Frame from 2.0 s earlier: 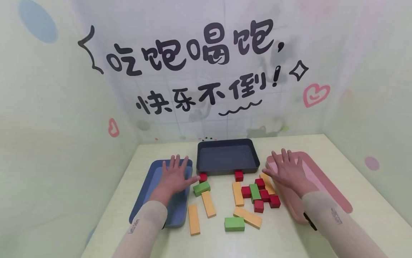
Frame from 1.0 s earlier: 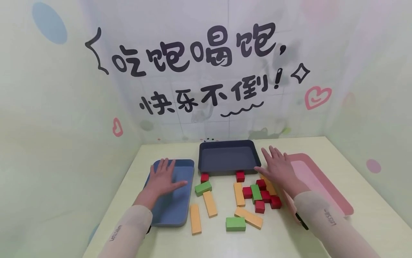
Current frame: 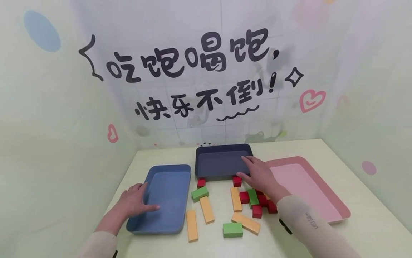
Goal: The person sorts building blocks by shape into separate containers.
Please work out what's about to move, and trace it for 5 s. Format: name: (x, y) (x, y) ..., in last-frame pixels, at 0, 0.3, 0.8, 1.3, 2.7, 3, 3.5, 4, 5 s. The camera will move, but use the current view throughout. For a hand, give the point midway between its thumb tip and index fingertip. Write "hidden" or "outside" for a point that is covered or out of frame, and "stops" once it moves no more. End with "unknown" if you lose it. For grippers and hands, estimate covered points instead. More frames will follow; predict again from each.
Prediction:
green rectangular block: (200, 194) (200, 194) (200, 194) (199, 194) (203, 193) (198, 190) (187, 188) (165, 198) (156, 214)
left hand: (147, 194) (140, 204) (135, 212) stops
right hand: (234, 166) (226, 169) (211, 177) (198, 189) (201, 191) (196, 190) (186, 188) (165, 197) (162, 199)

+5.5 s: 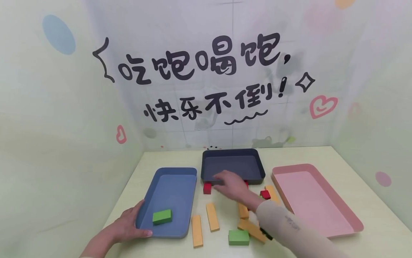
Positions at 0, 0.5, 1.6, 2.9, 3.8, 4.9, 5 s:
green rectangular block: (239, 237) (239, 237) (239, 237) (228, 207) (210, 192) (180, 192) (179, 193)
right hand: (208, 182) (247, 192) (237, 238) (227, 207) (208, 192) (180, 192) (178, 193)

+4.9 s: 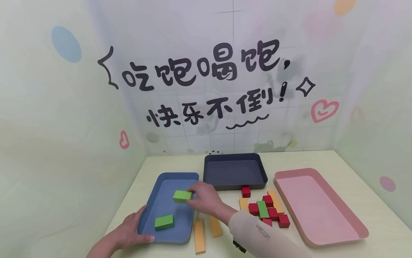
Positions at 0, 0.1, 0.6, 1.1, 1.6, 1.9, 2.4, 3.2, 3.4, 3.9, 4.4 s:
green rectangular block: (182, 196) (181, 197) (172, 203) (170, 206) (170, 206) (171, 208) (170, 213) stops
right hand: (182, 196) (180, 197) (172, 202) (169, 204) (169, 204) (170, 205) (173, 205) (204, 204) (214, 206) (244, 220) (258, 238)

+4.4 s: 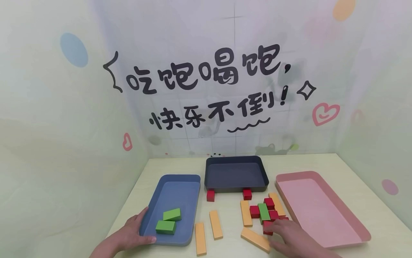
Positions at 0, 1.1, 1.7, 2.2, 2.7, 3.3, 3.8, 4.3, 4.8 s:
green rectangular block: (264, 212) (264, 212) (264, 212) (264, 212) (262, 208) (259, 205) (259, 202) (246, 189) (202, 180)
right hand: (259, 241) (262, 250) (256, 249) (250, 245) (256, 218) (253, 212) (256, 206) (243, 190) (199, 180)

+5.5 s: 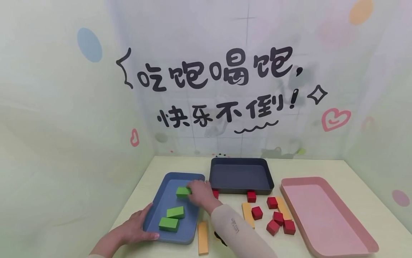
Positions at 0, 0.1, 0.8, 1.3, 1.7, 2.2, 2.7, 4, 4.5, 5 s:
long flat orange block: (219, 224) (219, 224) (219, 224) (219, 224) (219, 224) (219, 224) (219, 224) (218, 222) (222, 219) (228, 204)
right hand: (182, 191) (181, 191) (195, 184) (218, 179) (231, 181) (238, 187) (230, 192) (213, 229) (221, 226) (227, 204)

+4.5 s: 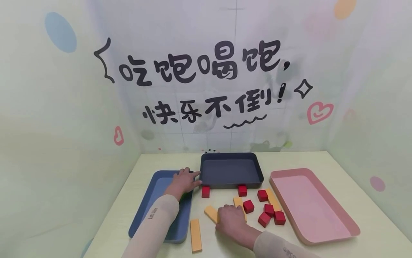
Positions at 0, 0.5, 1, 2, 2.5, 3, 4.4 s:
long flat orange block: (214, 216) (220, 201) (229, 178) (219, 175) (218, 180) stops
right hand: (214, 223) (219, 201) (227, 179) (216, 175) (216, 176) (219, 173) (235, 187)

